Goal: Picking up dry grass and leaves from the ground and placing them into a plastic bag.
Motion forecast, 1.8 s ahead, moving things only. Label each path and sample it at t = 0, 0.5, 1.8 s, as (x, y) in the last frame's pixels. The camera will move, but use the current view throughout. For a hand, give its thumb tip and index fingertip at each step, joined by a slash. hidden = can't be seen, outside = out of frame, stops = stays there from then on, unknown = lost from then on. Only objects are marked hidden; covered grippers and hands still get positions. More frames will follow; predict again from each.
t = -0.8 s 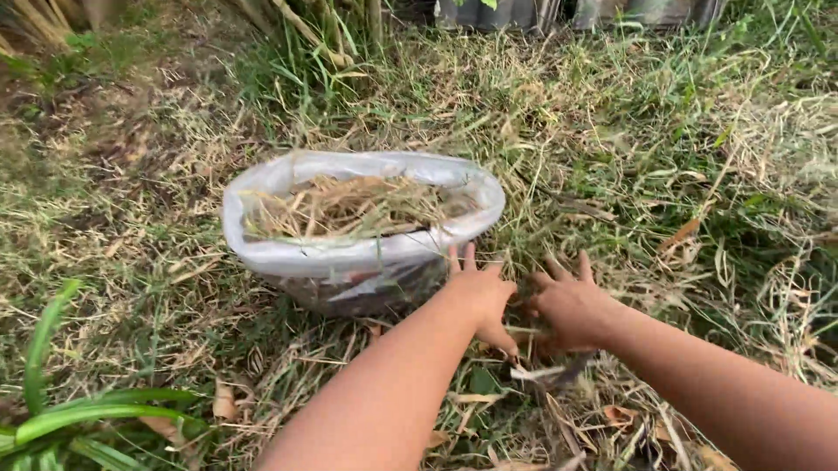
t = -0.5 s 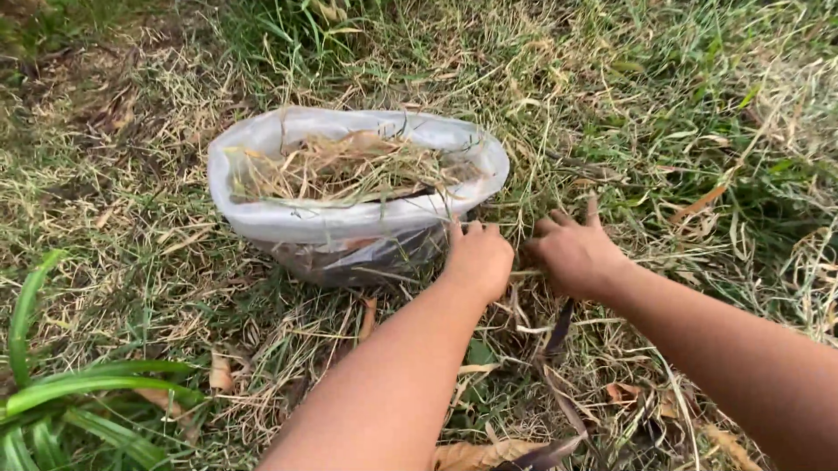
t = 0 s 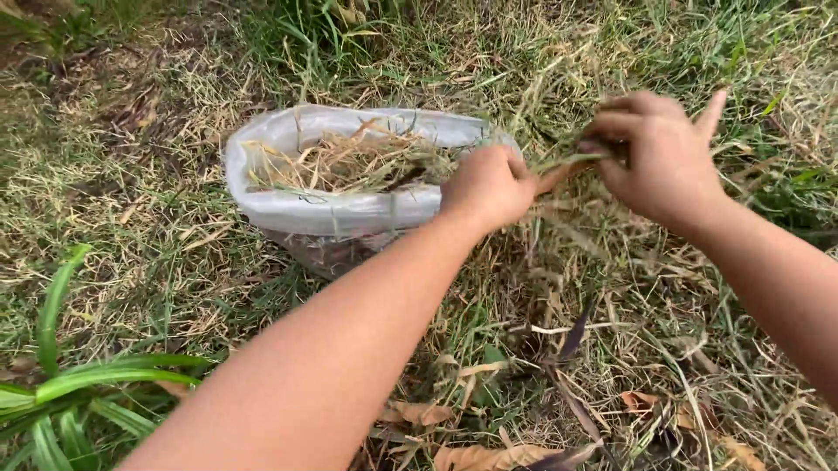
bunch of dry grass and leaves: (560, 167) (469, 30) (363, 211)
left hand: (528, 178)/(519, 176) (412, 47)/(419, 56) (317, 223)/(307, 192)
right hand: (592, 160)/(583, 155) outside (394, 226)/(384, 184)

